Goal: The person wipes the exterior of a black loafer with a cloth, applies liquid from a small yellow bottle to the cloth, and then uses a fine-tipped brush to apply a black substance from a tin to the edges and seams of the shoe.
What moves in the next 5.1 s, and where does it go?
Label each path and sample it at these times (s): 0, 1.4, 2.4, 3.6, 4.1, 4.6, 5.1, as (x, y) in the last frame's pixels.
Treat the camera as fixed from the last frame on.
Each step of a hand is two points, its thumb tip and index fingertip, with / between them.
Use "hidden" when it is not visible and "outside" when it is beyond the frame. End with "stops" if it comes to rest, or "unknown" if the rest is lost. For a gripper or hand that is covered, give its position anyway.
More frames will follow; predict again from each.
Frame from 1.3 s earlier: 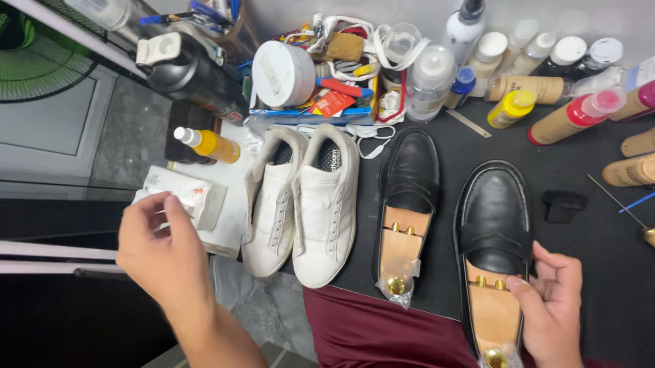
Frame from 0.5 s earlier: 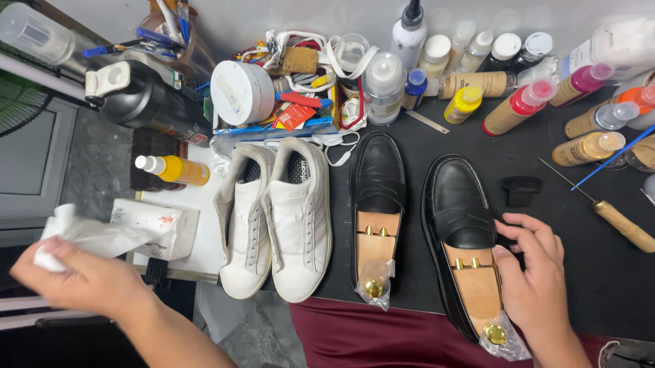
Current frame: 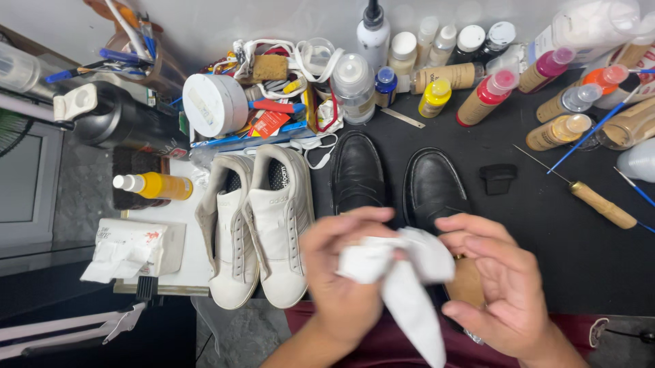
black loafer with shoe tree: (442, 225) (442, 225) (442, 225) (457, 236) (473, 243) (461, 242) (446, 270)
white tissue: (399, 271) (437, 168) (435, 173) (484, 196) (514, 200) (471, 170) (439, 214)
left hand: (392, 252)/(350, 219) (416, 269)/(394, 200) (395, 263)/(397, 197) (458, 262)/(424, 221) (434, 251)/(435, 209) (442, 252)/(428, 201) (421, 239)/(424, 208)
right hand: (455, 299)/(482, 248) (436, 173)/(431, 168) (446, 172)/(437, 170) (466, 223)/(476, 189) (518, 229)/(517, 190) (491, 189)/(470, 169) (443, 242)/(434, 221)

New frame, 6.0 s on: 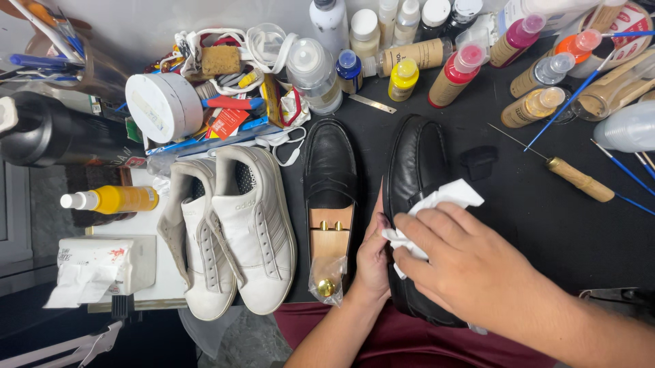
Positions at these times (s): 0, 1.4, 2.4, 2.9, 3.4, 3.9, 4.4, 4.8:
black loafer with shoe tree: (418, 204) (426, 199) (426, 229) (426, 250) (414, 261) (417, 270) stops
white tissue: (430, 213) (514, 325) (484, 239) (495, 236) (589, 244) (532, 227) (527, 220) (519, 220)
left hand: (381, 216)/(392, 178) (366, 201)/(367, 159) (373, 240)/(426, 219) (410, 281)/(440, 227) (404, 275)/(432, 203) (405, 289)/(445, 218) (386, 284)/(446, 247) (383, 274)/(464, 281)
right hand: (416, 278)/(404, 251) (506, 345)/(504, 322) (481, 263)/(484, 232) (495, 248)/(504, 229) (571, 257)/(603, 222) (524, 232)/(509, 224) (537, 248)/(502, 228) (524, 256)/(499, 232)

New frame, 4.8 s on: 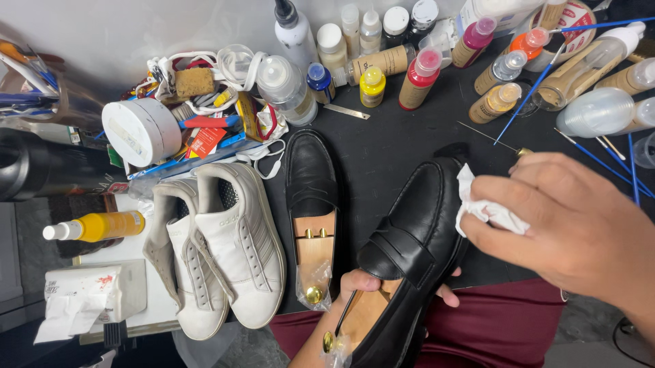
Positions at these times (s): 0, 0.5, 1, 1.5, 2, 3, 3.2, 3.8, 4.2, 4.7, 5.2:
black loafer with shoe tree: (407, 266) (399, 258) (400, 232) (393, 225) (398, 210) (398, 210) (398, 210) (398, 210) (388, 224) (383, 232) (384, 233)
white tissue: (485, 209) (459, 246) (486, 220) (494, 230) (479, 207) (505, 170) (505, 170) (571, 149) (564, 143) (608, 179) (593, 185)
blue fine-tipped brush: hidden hidden hidden hidden hidden (17, 64) outside (561, 221) (616, 193) (577, 228) (519, 199)
left hand: (370, 276)/(448, 274) (379, 271)/(418, 242) (405, 262)/(377, 202) (400, 245)/(354, 200) (408, 316)/(351, 241) (14, 41)/(1, 42) outside (409, 196)/(377, 163) (424, 186)/(356, 122) (408, 225)/(368, 120) (407, 217)/(347, 126)
right hand: (496, 243)/(469, 222) (470, 271)/(450, 255) (483, 239)/(487, 219) (533, 196)/(538, 185) (486, 236)/(482, 219) (516, 196)/(524, 194) (503, 216)/(509, 204) (556, 228)/(533, 217) (597, 191)/(574, 189) (555, 229)/(533, 220) (448, 176)/(446, 160)

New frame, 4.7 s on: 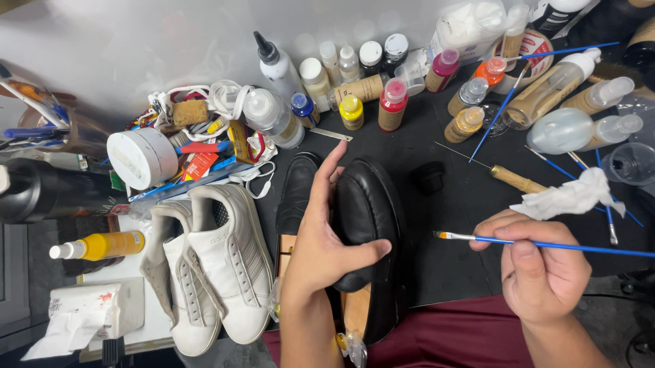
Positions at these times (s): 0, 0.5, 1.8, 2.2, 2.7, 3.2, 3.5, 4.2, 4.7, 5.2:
black loafer with shoe tree: (368, 250) (369, 251) (370, 244) (374, 243) (370, 248) (369, 252) (379, 251) (384, 246) (398, 250) (395, 257)
blue fine-tipped brush: (542, 244) (473, 221) (429, 206) (433, 200) (459, 255) (454, 277) (486, 255) (458, 214) (526, 240) (515, 236)
left hand: (386, 245)/(346, 147) (384, 237)/(326, 154) (386, 223)/(321, 151) (390, 223)/(324, 151) (383, 225)/(326, 152) (383, 229)/(325, 154) (398, 227)/(332, 150) (408, 224)/(332, 149) (422, 218)/(357, 151) (421, 222)/(360, 164)
right hand: (522, 246)/(503, 237) (412, 200)/(410, 186) (391, 195)/(389, 181) (393, 189)/(392, 175) (412, 236)/(413, 224) (413, 248)/(412, 235) (435, 232)/(435, 228) (417, 196)/(418, 185) (494, 236)/(479, 238) (493, 233)/(482, 224)

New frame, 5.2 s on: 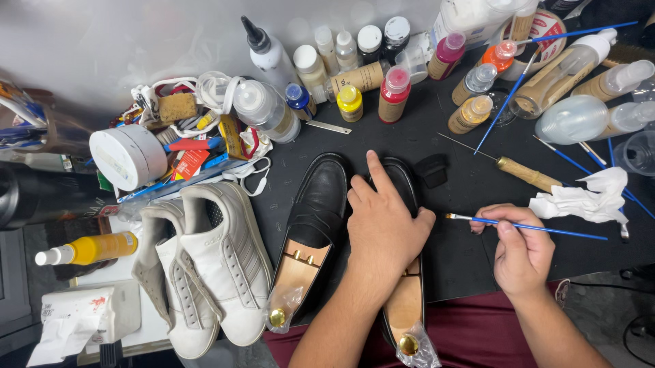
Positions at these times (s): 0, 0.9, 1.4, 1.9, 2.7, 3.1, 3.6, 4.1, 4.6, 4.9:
black loafer with shoe tree: (401, 250) (395, 250) (394, 251) (371, 249) (386, 238) (372, 224) (381, 214) (374, 216) stops
black loafer with shoe tree: (310, 239) (297, 215) stops
white tissue: (583, 199) (583, 199) (590, 225) (591, 209) (497, 190) (507, 165) (516, 151) outside stops
blue fine-tipped brush: (526, 226) (524, 218) (605, 270) (624, 251) (540, 213) (523, 196) (502, 205) (434, 186) (507, 193) (494, 208)
round tin of black polish: (136, 158) (136, 158) (136, 158) (136, 158) (136, 158) (136, 158) (136, 158) (128, 150) (123, 159) (433, 205)
round white lid: (121, 158) (121, 158) (121, 158) (121, 158) (121, 158) (121, 158) (121, 158) (114, 150) (107, 161) (430, 202)
left hand: (428, 215)/(362, 155) (320, 241)/(252, 183) (446, 351)/(402, 292) (367, 333)/(334, 293) (335, 347)/(315, 274) (378, 310)/(338, 261) (397, 297)/(366, 247) (162, 147)/(70, 132) (170, 159)/(48, 135) (447, 257)/(452, 155)
right hand: (503, 223)/(491, 214) (493, 216)/(490, 209) (580, 254)/(578, 240) (596, 240)/(600, 237) (496, 210)/(514, 203) (497, 184)/(506, 186) (483, 199)/(480, 189) (421, 190)/(418, 178) (470, 190)/(485, 186) (438, 245)/(492, 210)

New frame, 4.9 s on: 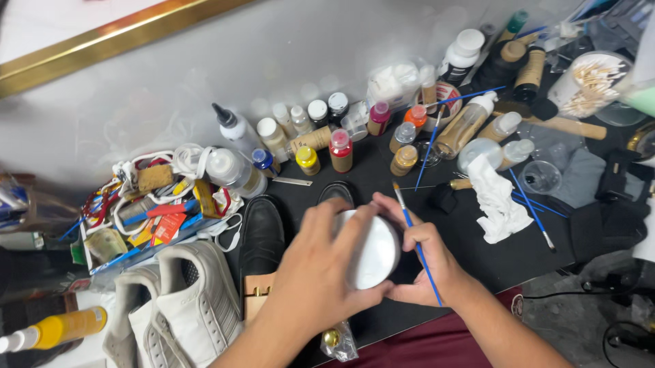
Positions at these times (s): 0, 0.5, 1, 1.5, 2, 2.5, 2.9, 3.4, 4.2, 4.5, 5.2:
black loafer with shoe tree: (336, 256) (336, 256) (336, 256) (336, 256) (336, 256) (336, 256) (336, 256) (336, 256) (330, 275) (323, 282) (323, 290)
blue fine-tipped brush: (418, 245) (423, 228) (428, 225) (426, 224) (424, 227) (425, 228) (447, 243) (433, 233) (442, 233) (452, 224) (444, 254)
round tin of black polish: (368, 250) (399, 219) (402, 218) (401, 220) (391, 213) (391, 215) (385, 217) stops
round white lid: (366, 248) (392, 211) (397, 208) (396, 213) (358, 182) (210, 237) (125, 238) (129, 230) stops
left hand: (383, 293)/(367, 209) (420, 235)/(367, 174) (414, 235)/(378, 193) (388, 239)/(406, 186) (366, 216)/(355, 148) (240, 261)/(179, 213) (160, 241)/(85, 242) (172, 240)/(78, 232) (358, 333)/(314, 305) (328, 352)/(292, 322) (323, 361)/(289, 332)
right hand: (383, 286)/(414, 248) (383, 245)/(417, 224) (382, 241)/(419, 220) (379, 238)/(419, 219) (380, 241)/(418, 224) (381, 241)/(417, 226) (437, 242)/(440, 222) (414, 228)/(411, 220) (421, 227)/(417, 219) (436, 224)/(433, 217) (424, 255)/(421, 248)

